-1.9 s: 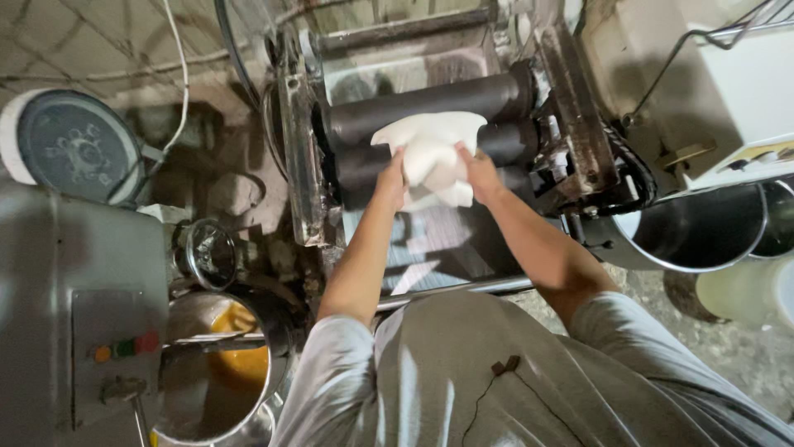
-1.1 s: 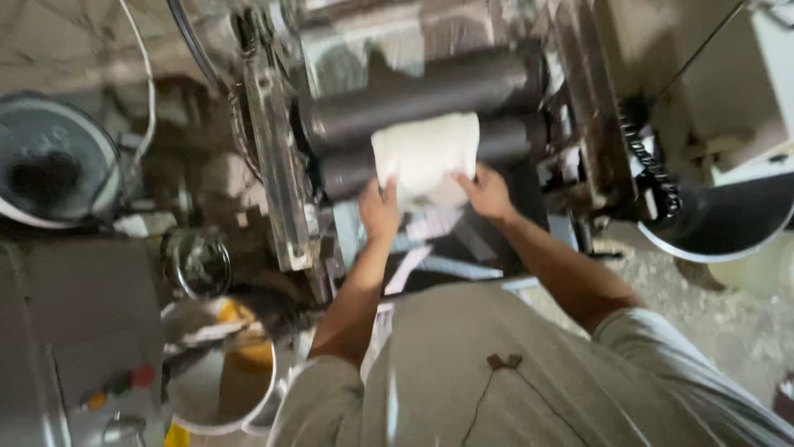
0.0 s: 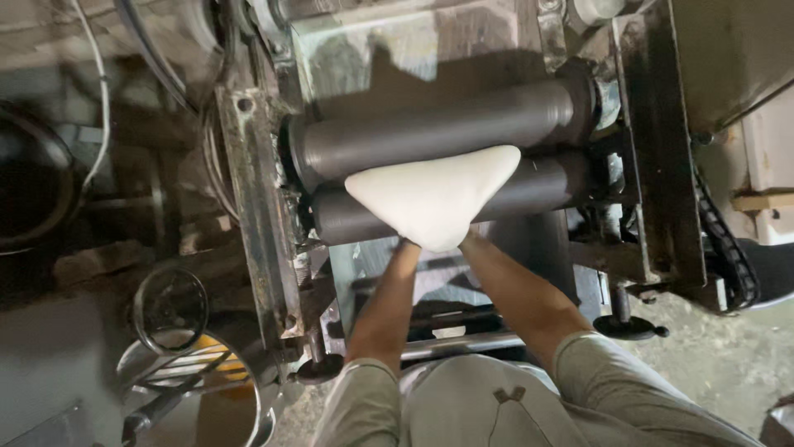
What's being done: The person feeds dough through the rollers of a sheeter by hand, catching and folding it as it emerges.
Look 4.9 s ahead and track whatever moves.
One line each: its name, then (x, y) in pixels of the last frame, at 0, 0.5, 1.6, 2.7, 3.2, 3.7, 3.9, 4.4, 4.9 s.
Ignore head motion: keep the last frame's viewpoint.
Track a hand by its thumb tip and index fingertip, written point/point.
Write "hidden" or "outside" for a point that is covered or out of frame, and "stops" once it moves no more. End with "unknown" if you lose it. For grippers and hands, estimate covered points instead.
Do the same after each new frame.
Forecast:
white dough: (434, 194) (434, 181) (435, 189) (442, 225) (433, 190) (439, 175) (436, 185) (456, 158) (433, 160)
left hand: (415, 187)/(417, 183) (419, 189)/(424, 190) (430, 229)/(430, 216) (404, 216)/(396, 200) (404, 219)/(415, 209) (419, 251)/(378, 222) (433, 237)/(414, 208) (436, 156)/(425, 161) (394, 231)/(362, 209)
right hand: (438, 194)/(431, 196) (431, 193)/(423, 194) (455, 232)/(453, 218) (464, 214)/(453, 200) (471, 201)/(449, 200) (485, 232)/(496, 197) (461, 228)/(456, 201) (480, 167)/(474, 160) (485, 224)/(514, 185)

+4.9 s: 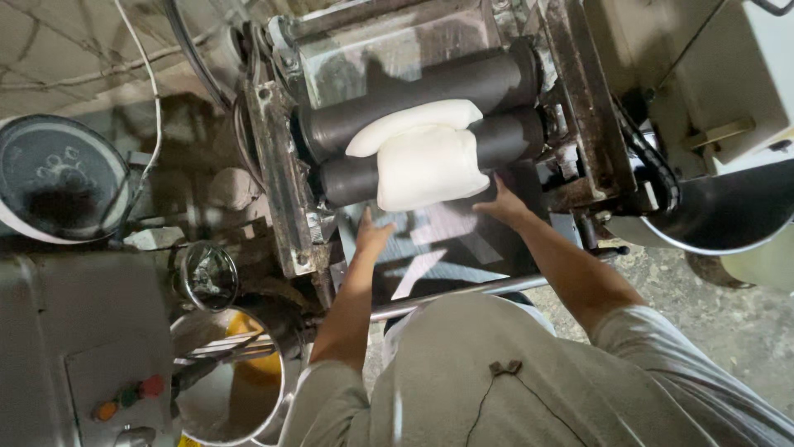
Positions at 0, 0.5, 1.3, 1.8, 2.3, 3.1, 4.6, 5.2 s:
white dough: (423, 156) (416, 159) (433, 195) (435, 203) (435, 187) (420, 181) (438, 200) (420, 172)
left hand: (394, 221)/(366, 205) (377, 182)/(368, 179) (407, 196)/(400, 190) (430, 202)/(424, 197) (425, 192)/(421, 187) (401, 198)/(404, 192) (408, 229)/(418, 231) (417, 214)/(402, 201)
right hand: (474, 209)/(498, 174) (465, 166)/(473, 168) (463, 180)/(463, 190) (433, 196)/(428, 203) (431, 189)/(425, 194) (447, 176)/(441, 179) (473, 207)/(455, 208) (449, 214)/(447, 190)

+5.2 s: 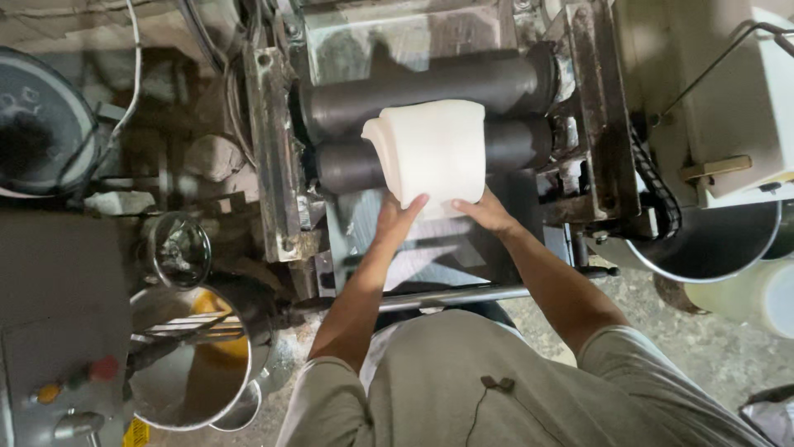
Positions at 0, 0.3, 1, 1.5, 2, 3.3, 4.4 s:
white dough: (431, 155) (440, 143) (433, 136) (424, 146) (430, 168) (439, 183) (435, 190)
left hand: (423, 199)/(407, 184) (428, 163)/(417, 168) (397, 200)/(376, 181) (387, 163)/(368, 153) (385, 197)/(386, 188) (427, 188)/(433, 191) (431, 215)/(431, 208)
right hand: (456, 202)/(455, 178) (450, 176)/(448, 163) (474, 189)/(500, 161) (470, 162)/(479, 157) (465, 194)/(455, 205) (438, 190)/(426, 197) (466, 210)/(448, 207)

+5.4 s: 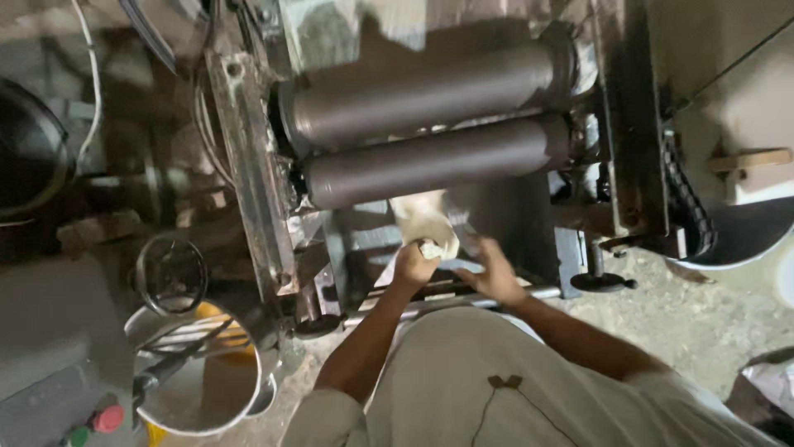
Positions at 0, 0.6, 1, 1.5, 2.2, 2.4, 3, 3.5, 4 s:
white dough: (423, 223) (419, 161) (436, 182) (423, 155) (427, 129) (425, 130) (416, 124) (426, 127) (423, 139)
left hand: (441, 250)/(439, 238) (389, 176)/(383, 169) (403, 185)/(403, 185) (363, 207)/(367, 193) (425, 159)/(420, 151) (419, 118)/(412, 126) (413, 185)/(383, 158) (400, 143)/(380, 136) (403, 189)/(395, 177)
right hand: (458, 272)/(465, 247) (419, 188)/(426, 183) (463, 170)/(455, 174) (494, 181)/(476, 181) (437, 165)/(435, 153) (446, 129)/(440, 122) (448, 185)/(444, 156) (466, 129)/(466, 125) (449, 188)/(449, 176)

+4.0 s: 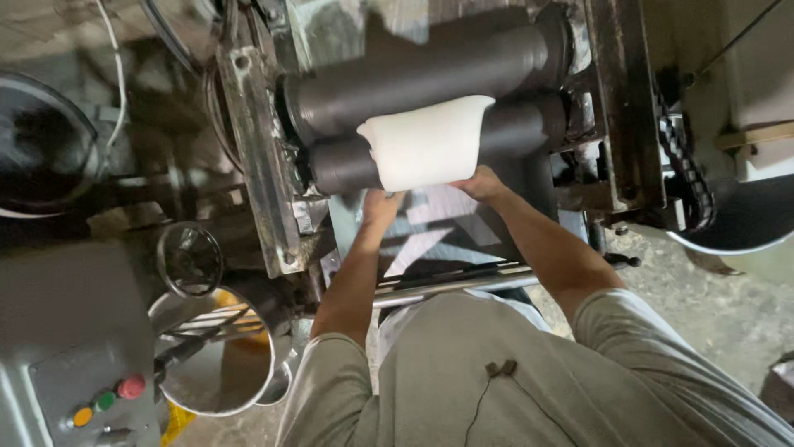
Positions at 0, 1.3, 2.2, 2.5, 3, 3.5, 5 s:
white dough: (426, 144) (431, 174) (433, 153) (435, 168) (441, 177) (439, 187) (438, 136)
left hand: (408, 190)/(400, 180) (424, 181)/(428, 178) (417, 178)/(424, 173) (423, 198)/(432, 200) (419, 179)/(408, 167) (423, 206)/(423, 210) (399, 147)/(410, 147)
right hand: (451, 189)/(451, 179) (443, 178)/(430, 186) (444, 189)/(442, 179) (442, 195)/(436, 191) (469, 153)/(451, 156) (474, 203)/(452, 210) (476, 137)/(466, 135)

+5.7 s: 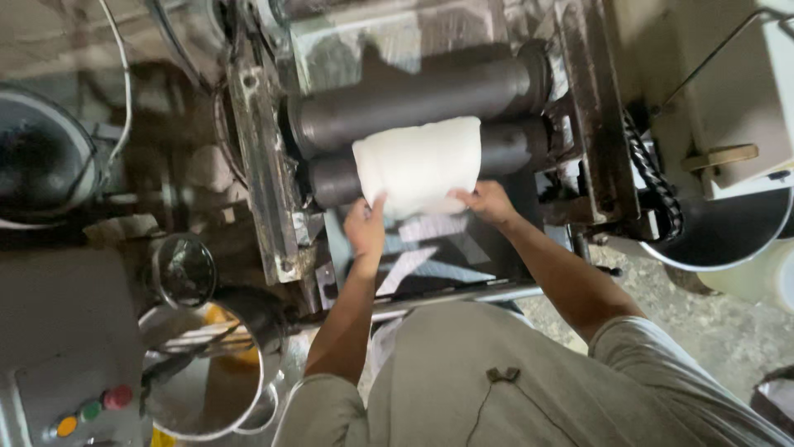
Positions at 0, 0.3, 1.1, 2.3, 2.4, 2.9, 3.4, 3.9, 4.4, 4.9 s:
white dough: (418, 165) (424, 173) (434, 187) (433, 166) (436, 190) (440, 158) (444, 199) (436, 172) (433, 166) (431, 142)
left hand: (383, 197)/(376, 199) (389, 238)/(379, 230) (428, 187)/(427, 182) (407, 214)/(425, 206) (426, 227)/(433, 215) (451, 216)/(444, 194) (430, 222)/(409, 206) (416, 208)/(421, 205) (435, 222)/(405, 192) (434, 182)/(422, 170)
right hand: (454, 192)/(459, 188) (502, 208)/(494, 210) (435, 179)/(428, 179) (460, 204)/(443, 207) (467, 216)/(448, 217) (442, 226)/(435, 209) (467, 203)/(463, 195) (468, 200)/(458, 205) (479, 200)/(491, 177) (452, 177)/(448, 165)

